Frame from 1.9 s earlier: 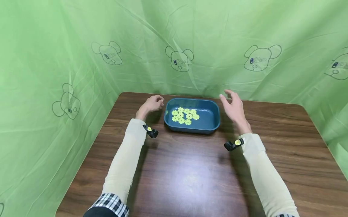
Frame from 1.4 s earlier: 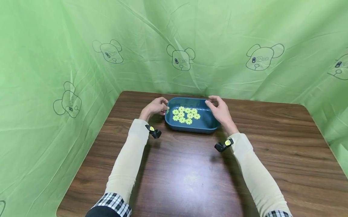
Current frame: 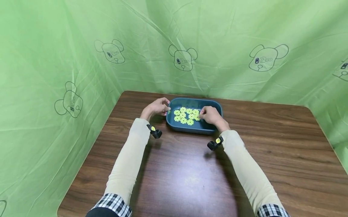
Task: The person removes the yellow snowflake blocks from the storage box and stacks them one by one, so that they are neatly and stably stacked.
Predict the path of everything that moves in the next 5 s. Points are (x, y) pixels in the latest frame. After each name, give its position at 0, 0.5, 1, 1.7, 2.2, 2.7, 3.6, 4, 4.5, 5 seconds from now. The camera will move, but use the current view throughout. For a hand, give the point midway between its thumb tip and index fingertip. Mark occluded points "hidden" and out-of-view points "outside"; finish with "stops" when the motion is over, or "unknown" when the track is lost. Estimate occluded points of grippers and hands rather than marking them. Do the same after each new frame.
yellow snowflake block: (197, 118) (200, 110) (208, 109) (226, 113) (234, 121) (236, 126) stops
right hand: (199, 116) (204, 110) (211, 108) (231, 112) (238, 120) (241, 126) (241, 125) (239, 116) (229, 108) (212, 110)

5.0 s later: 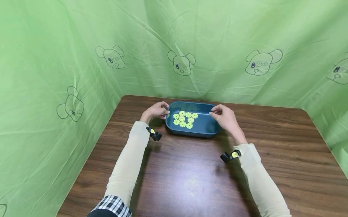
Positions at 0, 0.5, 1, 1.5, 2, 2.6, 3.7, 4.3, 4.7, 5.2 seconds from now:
yellow snowflake block: (189, 125) (189, 125) (189, 125) (189, 125) (190, 126) (191, 124) (206, 116) (219, 116) (225, 119) (230, 123)
right hand: (210, 112) (199, 118) (194, 121) (191, 125) (191, 128) (193, 123) (209, 115) (223, 116) (229, 118) (234, 123)

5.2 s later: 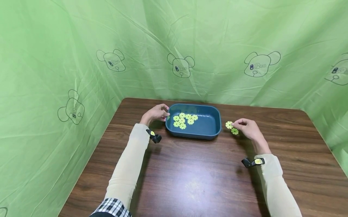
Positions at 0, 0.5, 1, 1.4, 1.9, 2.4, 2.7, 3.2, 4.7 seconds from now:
yellow snowflake block: (229, 125) (234, 127) (235, 130) stops
right hand: (233, 124) (238, 127) (240, 130) (240, 130) (240, 130) (240, 127) (241, 120) (232, 113) (197, 116)

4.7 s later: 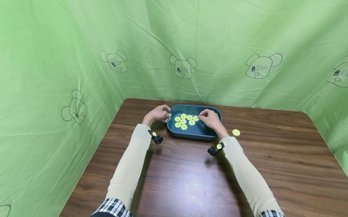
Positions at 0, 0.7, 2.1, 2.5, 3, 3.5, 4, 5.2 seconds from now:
yellow snowflake block: (196, 118) (196, 118) (202, 115) (209, 113) (220, 114) (231, 120) (236, 127) (237, 132)
right hand: (199, 116) (196, 117) (205, 114) (213, 112) (224, 114) (235, 120) (240, 127) (242, 132)

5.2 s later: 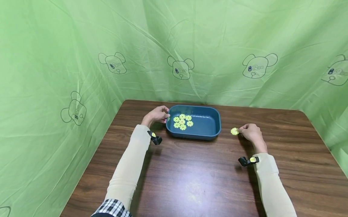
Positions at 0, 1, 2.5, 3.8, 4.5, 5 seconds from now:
right hand: (240, 131) (238, 116) (198, 119) (191, 125) (195, 124) (198, 120)

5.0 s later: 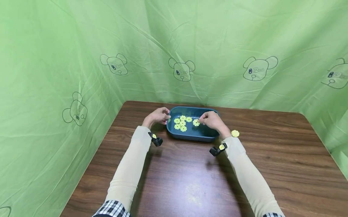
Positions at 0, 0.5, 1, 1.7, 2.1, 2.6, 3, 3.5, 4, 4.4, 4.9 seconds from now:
yellow snowflake block: (196, 122) (203, 120) (211, 119) (227, 122) (233, 126) (236, 131) stops
right hand: (199, 122) (206, 119) (215, 119) (231, 122) (238, 126) (241, 132) (241, 133) (241, 133) (241, 132) (241, 124) (233, 117)

